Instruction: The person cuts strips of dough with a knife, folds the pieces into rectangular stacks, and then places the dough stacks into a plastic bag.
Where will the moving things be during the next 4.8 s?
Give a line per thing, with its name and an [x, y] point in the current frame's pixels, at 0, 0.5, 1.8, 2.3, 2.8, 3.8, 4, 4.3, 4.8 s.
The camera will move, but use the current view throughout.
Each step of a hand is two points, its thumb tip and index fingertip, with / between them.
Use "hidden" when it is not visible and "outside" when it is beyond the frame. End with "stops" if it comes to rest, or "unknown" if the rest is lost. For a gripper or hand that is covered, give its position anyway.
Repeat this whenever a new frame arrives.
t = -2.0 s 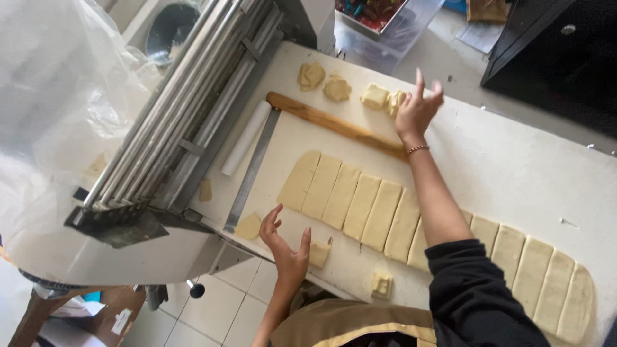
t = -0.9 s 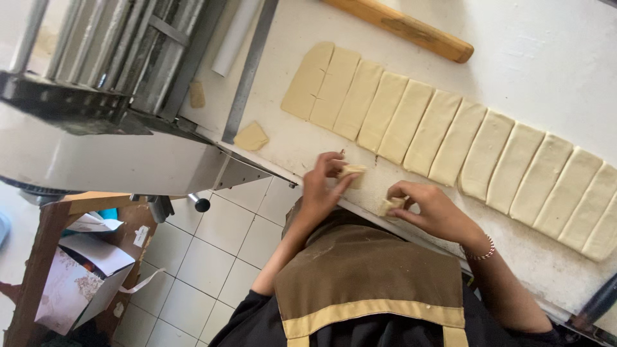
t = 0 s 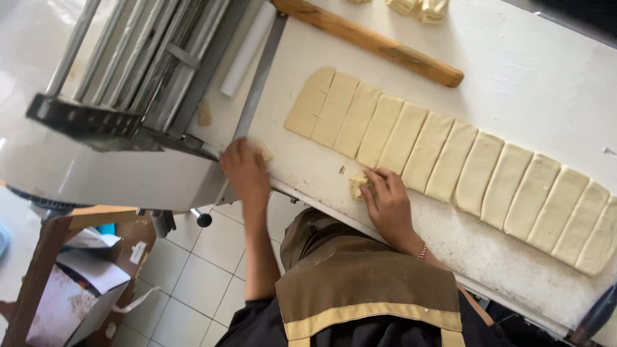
black kitchen knife: [598, 313] [598, 313] [598, 313] [579, 313] [563, 312] [439, 173] [445, 190] [390, 202] [358, 212]
stack of dough squares: [360, 185] [355, 188] [352, 187] [280, 139] [274, 146] stops
flat dough scrap: [261, 152] [308, 182] hidden hidden hidden hidden hidden hidden hidden
rounded dough strip: [308, 101] [308, 101] [308, 101] [308, 101] [328, 89] [347, 180] [346, 192] [354, 184] [339, 188]
left hand: [259, 152]/[244, 138] [306, 178]/[302, 171] [356, 203]/[364, 182] [301, 133]/[292, 105] [329, 92]/[320, 86] [325, 179]/[300, 166] [345, 210]/[312, 187] [357, 201]/[336, 175] [343, 202]/[326, 179]
right hand: [362, 188]/[366, 173] [354, 193]/[365, 173] [559, 245]/[609, 253] unknown

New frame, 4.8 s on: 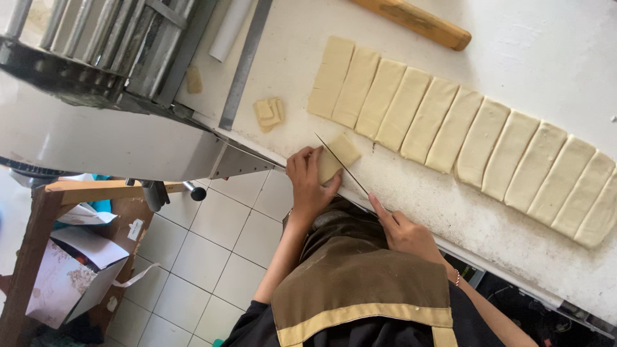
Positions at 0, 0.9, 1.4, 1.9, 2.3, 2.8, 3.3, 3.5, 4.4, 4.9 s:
black kitchen knife: [355, 179] [348, 172] [365, 182] [329, 173] [324, 172] [319, 167] [439, 142] [431, 148] [452, 205] [452, 205]
rounded dough strip: [335, 157] [329, 156] [318, 162] [305, 161] [302, 162] [296, 155] [319, 148] [311, 144] [289, 149] [288, 151]
dough square: hidden [342, 140] [342, 140] [342, 140] [342, 140] [342, 140] [342, 140] [342, 140] [283, 142] [230, 154]
left hand: [340, 172]/[322, 148] [334, 167]/[317, 142] [329, 176]/[300, 150] [316, 169]/[293, 148] [313, 167]/[293, 146] [307, 161]/[287, 141] [321, 151]/[313, 145] [316, 143]/[306, 140] [283, 147]/[268, 135] [227, 154]/[214, 148]
right hand: [382, 223]/[372, 197] [385, 217]/[366, 188] [394, 231]/[387, 202] [362, 220]/[348, 193] [367, 224]/[345, 193] [351, 207]/[346, 182] [437, 186]/[449, 153] [438, 194]/[448, 162] [351, 164]/[345, 132] [259, 126]/[264, 104]

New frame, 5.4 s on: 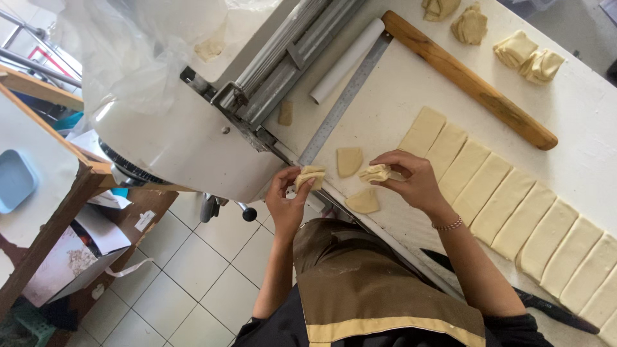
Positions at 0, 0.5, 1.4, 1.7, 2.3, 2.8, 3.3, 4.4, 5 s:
stack of dough squares: [377, 173] [361, 165] [349, 160] [345, 157] [416, 186] [488, 212] [591, 87] [580, 82] [580, 82]
dough strip: [421, 135] [421, 135] [421, 135] [421, 135] [421, 135] [421, 135] [421, 135] [423, 142] [383, 146]
dough square: [310, 176] [312, 176] [316, 171] [311, 169] [318, 151] stops
left hand: [311, 180]/[298, 169] [312, 179]/[299, 167] [313, 167]/[304, 158] [312, 166]/[300, 154] [382, 214]/[394, 165] [469, 228]/[480, 203] [430, 186]/[428, 162] [441, 140]/[416, 133] [394, 142]/[378, 128]
right hand: [375, 181]/[374, 164] [362, 171]/[358, 154] [380, 156]/[380, 143] [338, 162]/[357, 139] [392, 201]/[441, 175] [474, 220]/[501, 185] [594, 84]/[602, 81] [523, 327]/[524, 295] [541, 323]/[545, 305]

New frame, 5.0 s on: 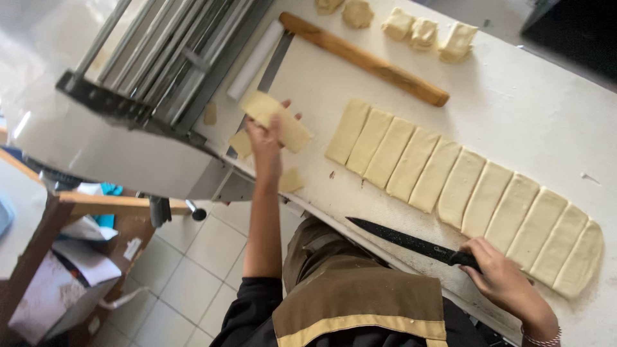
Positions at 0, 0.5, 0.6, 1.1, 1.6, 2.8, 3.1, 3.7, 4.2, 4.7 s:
black kitchen knife: [436, 252] [371, 177] [357, 168] [317, 146] [291, 143] [306, 129] [303, 119] [339, 146] [344, 149] [358, 151]
rounded dough strip: [291, 180] [291, 180] [291, 180] [291, 180] [291, 180] [291, 180] [291, 180] [289, 178] [276, 130] hidden
dough strip: [277, 121] [276, 115] [278, 117] [289, 118] [295, 115] [299, 110] [300, 105] [265, 129] [268, 130] [277, 122]
left hand: [276, 114]/[266, 105] [265, 110]/[251, 102] [260, 118]/[240, 102] [284, 140]/[270, 109] [284, 139]/[271, 116] [300, 126]/[288, 99] [299, 122]/[288, 98] [286, 181]/[269, 168] [277, 132]/[265, 115] [288, 122]/[274, 111]
right hand: [459, 265]/[462, 248] [370, 220]/[375, 207] [351, 210]/[358, 196] [316, 184]/[326, 159] [310, 189]/[301, 157] [318, 176]/[316, 144] [321, 173]/[313, 137] [338, 181]/[348, 152] [345, 180]/[353, 153] [356, 182]/[365, 155]

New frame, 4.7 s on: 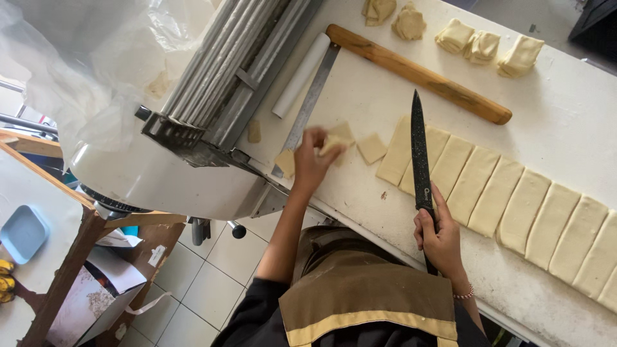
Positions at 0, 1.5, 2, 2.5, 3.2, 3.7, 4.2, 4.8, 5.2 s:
black kitchen knife: [422, 178] [443, 186] [540, 222] outside outside [572, 242] [498, 208] [444, 188] [380, 176]
dough strip: [332, 147] [352, 155] [443, 121] [547, 85] [564, 84] [561, 75] stops
dough strip: [397, 152] [397, 152] [397, 152] [397, 152] [397, 152] [388, 159] [385, 162] [373, 131] [359, 140]
left hand: [344, 146]/[327, 134] [359, 159]/[348, 141] [456, 130]/[446, 87] [569, 88]/[586, 58] [573, 101]/outside [424, 132]/[436, 114] [383, 152]/[383, 141] [357, 138]/[349, 121] [345, 161]/[330, 136]
right hand: [422, 212]/[430, 183] [437, 221]/[451, 195] [519, 252]/[543, 228] [606, 300]/outside [587, 291]/outside [549, 269]/[575, 250] [487, 243]/[505, 215] [439, 222]/[451, 194] [387, 216]/[394, 186]

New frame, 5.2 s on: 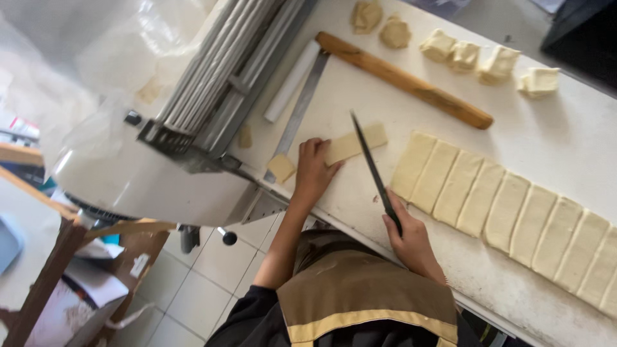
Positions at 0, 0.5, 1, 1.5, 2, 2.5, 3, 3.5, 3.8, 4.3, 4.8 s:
black kitchen knife: [378, 178] [351, 167] [347, 160] [400, 165] [372, 163] [374, 167] [414, 186] [420, 183] [422, 183] [449, 189] [465, 200]
dough strip: [354, 144] [354, 144] [355, 143] [365, 144] [363, 145] [352, 143] [328, 148] [302, 161] [284, 164] [293, 165] [326, 165]
left hand: [342, 164]/[327, 140] [340, 166]/[328, 141] [342, 162]/[331, 138] [366, 165]/[349, 133] [363, 159]/[355, 132] [361, 152]/[351, 129] [338, 162]/[324, 137] [314, 170]/[298, 147] [298, 177]/[276, 151] [309, 176]/[299, 148] [346, 178]/[341, 163]
right hand: [386, 217]/[392, 189] [364, 214]/[363, 185] [367, 211]/[362, 180] [403, 203]/[408, 171] [380, 205]/[381, 173] [387, 211]/[388, 181] [415, 217]/[422, 186] [420, 215]/[427, 184] [423, 212]/[430, 182] [444, 220]/[456, 191] [455, 229]/[471, 201]

